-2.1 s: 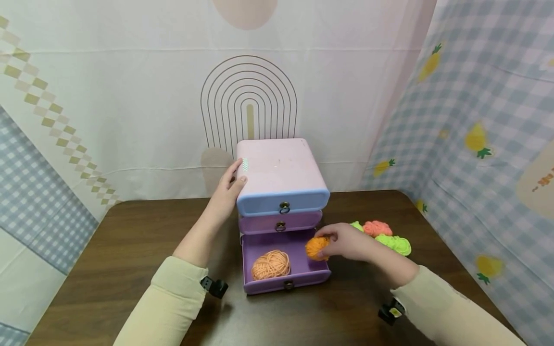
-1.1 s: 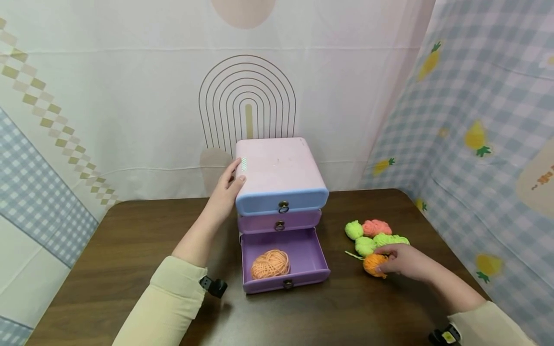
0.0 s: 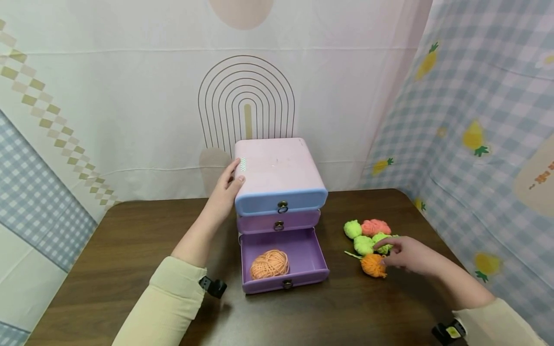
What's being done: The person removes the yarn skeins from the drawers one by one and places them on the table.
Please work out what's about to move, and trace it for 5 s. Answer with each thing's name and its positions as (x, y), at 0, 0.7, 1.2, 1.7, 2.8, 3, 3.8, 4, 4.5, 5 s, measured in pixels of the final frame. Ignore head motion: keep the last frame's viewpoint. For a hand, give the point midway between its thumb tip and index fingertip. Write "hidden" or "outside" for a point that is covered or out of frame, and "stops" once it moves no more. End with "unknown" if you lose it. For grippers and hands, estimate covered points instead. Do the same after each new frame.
large peach yarn skein: (269, 264) (269, 264) (269, 264) (269, 264) (271, 266) (272, 264) (296, 249) (315, 248) (380, 254) (412, 261)
right hand: (376, 255) (328, 248) (288, 255) (276, 261) (278, 262) (278, 257) (304, 240) (324, 241) (389, 244) (419, 254)

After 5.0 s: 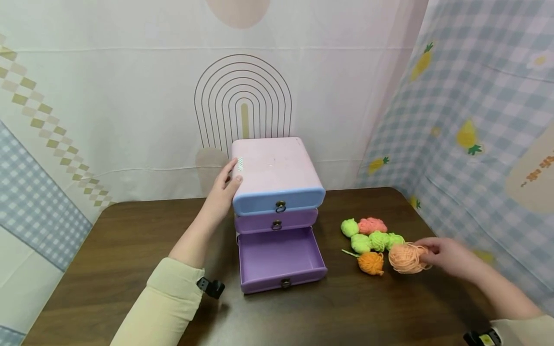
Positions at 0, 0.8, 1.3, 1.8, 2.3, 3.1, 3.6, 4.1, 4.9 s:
right hand: (414, 251) (404, 255) (398, 256) (368, 264) (335, 283) (302, 294) (299, 296) (298, 294) (293, 296)

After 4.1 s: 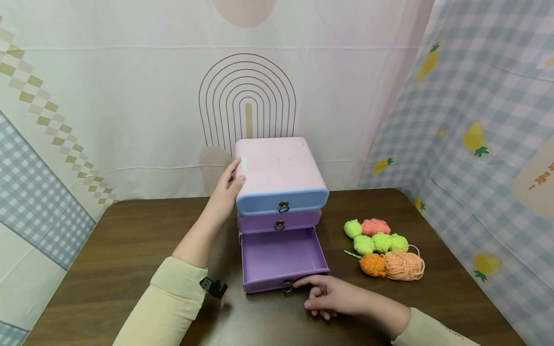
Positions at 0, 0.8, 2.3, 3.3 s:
purple plastic drawer with ring pull: (284, 260) (284, 260) (283, 255) (278, 241)
right hand: (301, 294) (296, 296) (287, 284) (279, 253)

